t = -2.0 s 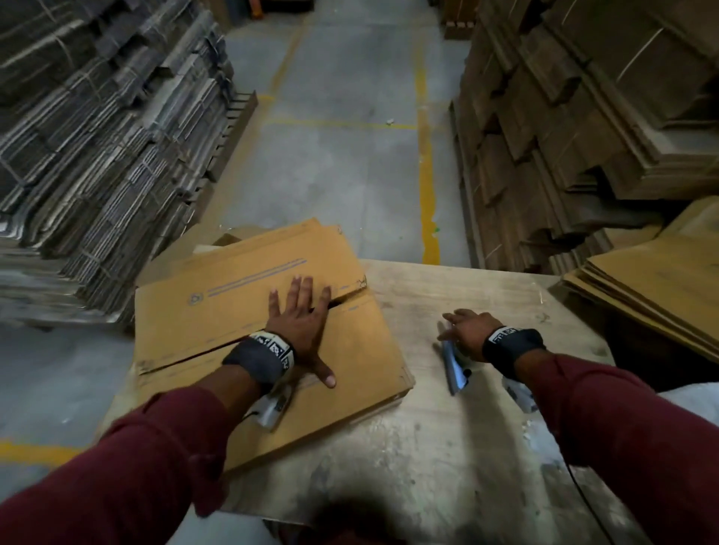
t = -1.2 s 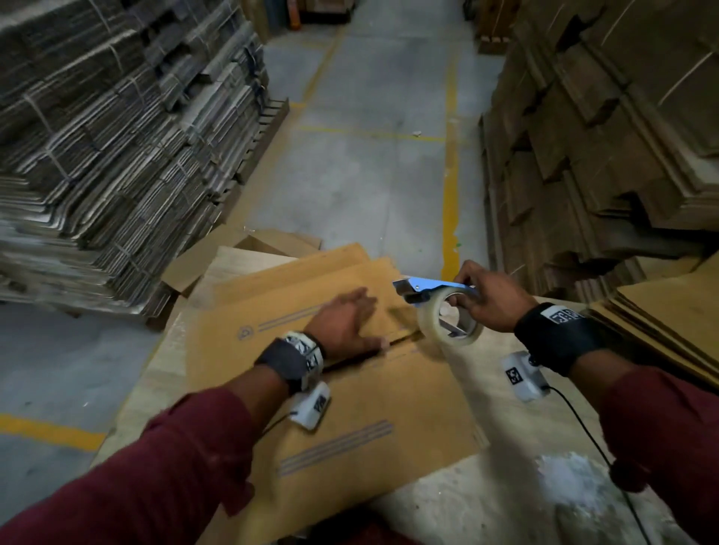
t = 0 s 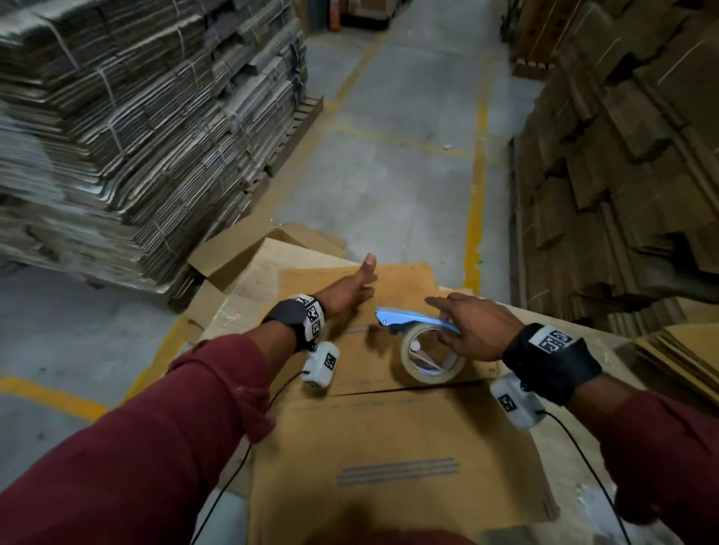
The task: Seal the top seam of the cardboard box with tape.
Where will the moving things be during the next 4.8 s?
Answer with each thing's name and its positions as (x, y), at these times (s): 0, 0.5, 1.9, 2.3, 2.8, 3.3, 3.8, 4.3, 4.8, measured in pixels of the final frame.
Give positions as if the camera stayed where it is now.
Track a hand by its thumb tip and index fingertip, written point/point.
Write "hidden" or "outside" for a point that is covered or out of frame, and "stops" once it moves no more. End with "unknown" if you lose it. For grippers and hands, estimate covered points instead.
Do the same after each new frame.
blue tape dispenser with clear tape roll: (425, 337) (342, 338) (257, 368) (355, 358) (364, 318) (342, 345) (306, 365) (303, 385) (328, 390)
left hand: (381, 247)/(374, 273) (221, 297)/(279, 341) (218, 364)/(192, 353) (98, 425)/(94, 417) (284, 305)/(317, 336) (283, 327)/(296, 343) (266, 370)/(276, 365) (244, 386)/(251, 384) (205, 408)/(207, 408)
right hand: (435, 332)/(426, 296) (346, 339)/(343, 314) (265, 398)/(279, 348) (361, 392)/(370, 334) (366, 358)/(375, 321) (354, 376)/(357, 333) (313, 402)/(320, 350) (317, 423)/(319, 363) (343, 426)/(307, 371)

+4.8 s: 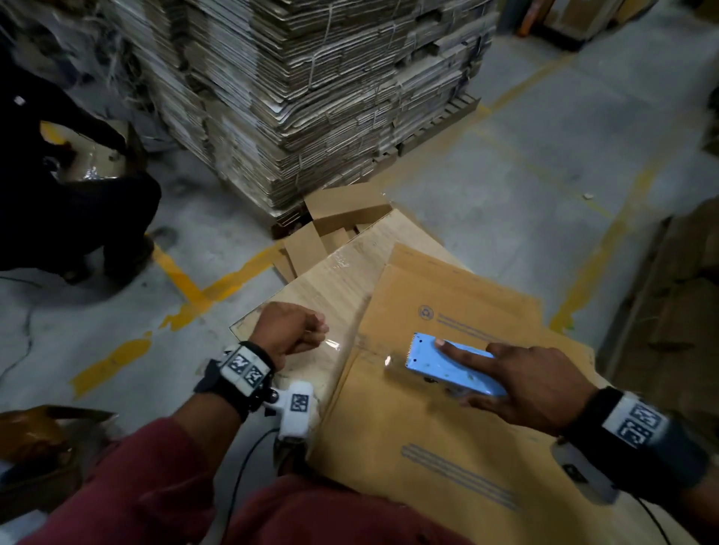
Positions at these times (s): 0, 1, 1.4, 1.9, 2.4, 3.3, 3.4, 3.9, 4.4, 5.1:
brown cardboard box: (463, 388) (463, 388) (463, 388) (463, 388) (476, 395) (467, 395) stops
blue tape dispenser with clear tape roll: (455, 367) (436, 371) (437, 375) (440, 375) (451, 374) (605, 451) (609, 456) (589, 450) (593, 449) (710, 509)
left hand: (320, 327)/(322, 328) (353, 338)/(347, 342) (335, 368)/(327, 379) (381, 306)/(369, 329) (404, 426)/(396, 347) (406, 421)/(406, 344) (404, 422)/(406, 345) (445, 447)/(428, 360) (603, 529)/(533, 410) (588, 509)/(526, 408)
right hand: (457, 406)/(442, 341) (440, 393)/(424, 347) (441, 388)/(422, 348) (446, 394)/(426, 355) (464, 393)/(434, 361) (613, 469)/(583, 422) (617, 473)/(587, 427) (594, 463)/(563, 424) (598, 467)/(570, 429) outside/(682, 484)

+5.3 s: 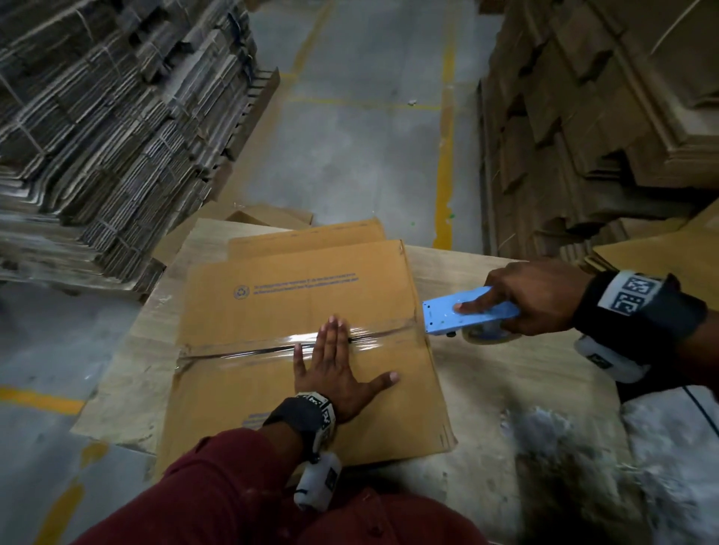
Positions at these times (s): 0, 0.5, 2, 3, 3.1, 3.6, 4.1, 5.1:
blue tape dispenser with clear tape roll: (471, 312) (464, 323) (494, 343) (493, 327) stops
left hand: (395, 370)/(339, 322) (461, 361)/(397, 298) (463, 368)/(446, 323) (420, 275)/(421, 272) (406, 277)/(407, 276) (414, 380)/(395, 323) (312, 374)/(294, 326) (152, 356)/(176, 345)
right hand: (481, 326)/(450, 304) (474, 342)/(453, 318) (505, 348)/(492, 337) (439, 296)/(443, 288) (413, 311)/(432, 298) (400, 314)/(431, 288) (329, 347)/(333, 309) (161, 415)/(186, 347)

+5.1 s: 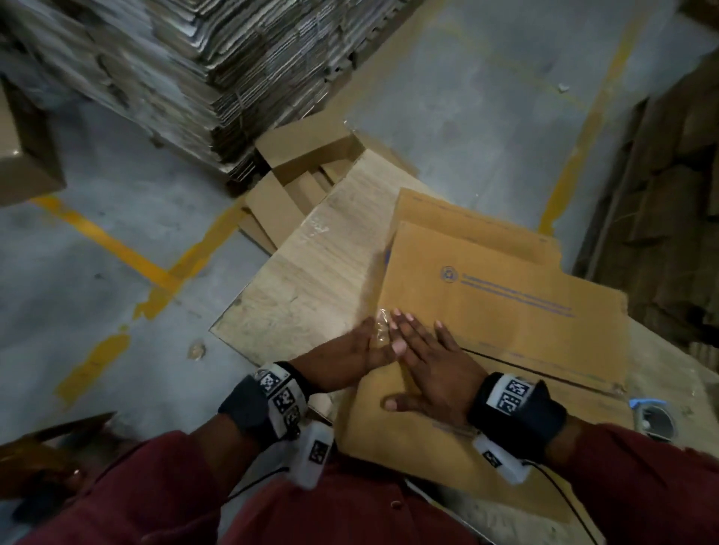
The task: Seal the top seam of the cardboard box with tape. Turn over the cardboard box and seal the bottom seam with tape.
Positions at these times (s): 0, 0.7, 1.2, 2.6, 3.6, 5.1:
brown cardboard box: (494, 357) (494, 357) (494, 357) (494, 357) (455, 316) (513, 293)
blue tape dispenser with clear tape roll: (653, 418) (653, 418) (653, 418) (653, 418) (653, 418) (649, 472)
left hand: (408, 344)/(394, 322) (336, 257)/(363, 295) (440, 272)/(415, 271) (632, 455)/(639, 407) (545, 429)/(546, 386) (603, 481)/(597, 414)
right hand: (385, 401)/(394, 324) (374, 393)/(378, 315) (402, 364)/(398, 322) (634, 429)/(591, 401) (562, 353)/(566, 309) (662, 478)/(666, 461)

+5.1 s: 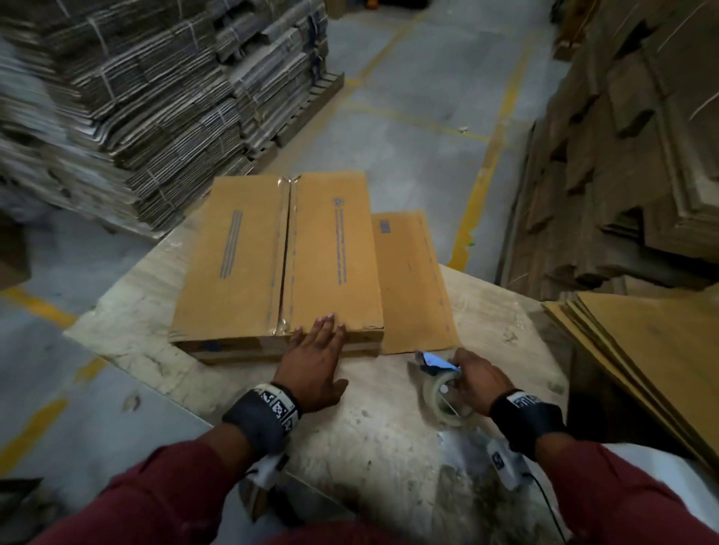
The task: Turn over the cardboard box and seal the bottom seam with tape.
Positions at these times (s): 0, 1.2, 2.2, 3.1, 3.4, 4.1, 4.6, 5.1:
blue tape dispenser with clear tape roll: (445, 384) (184, 321) (130, 320) (165, 317) (174, 319) (245, 313) (255, 318) (247, 320)
left hand: (350, 376)/(341, 320) (109, 295)/(142, 310) (123, 321)/(128, 320) (149, 322)/(151, 322) (145, 322)/(148, 323) (125, 327)/(128, 329) (148, 337)/(138, 340) (162, 341)/(152, 343)
right hand: (449, 384)/(454, 369) (198, 347)/(175, 303) (143, 345)/(111, 306) (171, 337)/(158, 313) (192, 341)/(162, 313) (258, 328)/(230, 308) (270, 333)/(241, 316) (256, 335)/(245, 321)

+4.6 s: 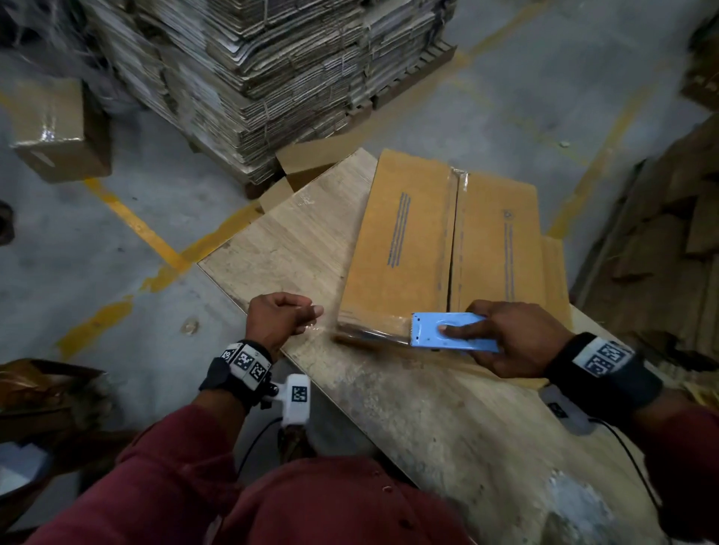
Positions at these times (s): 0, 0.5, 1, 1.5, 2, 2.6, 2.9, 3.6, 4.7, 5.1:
brown cardboard box: (452, 247) (452, 247) (452, 247) (452, 247) (452, 247) (452, 247) (452, 247) (455, 250) (477, 260) (488, 261)
blue tape dispenser with clear tape roll: (454, 333) (438, 328) (431, 329) (431, 329) (427, 329) (427, 330) (428, 330) (434, 332) (541, 361) (535, 362)
left hand: (320, 310)/(308, 309) (325, 314)/(314, 313) (317, 310)/(305, 306) (320, 313)/(309, 311) (333, 314)/(330, 317) (312, 277)/(344, 310) (294, 279)/(323, 308) (416, 370)/(392, 306) (398, 380)/(398, 317) (396, 379)/(400, 318)
right hand: (468, 354)/(436, 324) (453, 351)/(428, 326) (436, 352)/(420, 333) (442, 356)/(424, 339) (434, 353)/(417, 331) (431, 352)/(415, 330) (431, 350)/(414, 328) (446, 352)/(412, 333) (566, 374)/(512, 350) (547, 378)/(502, 356)

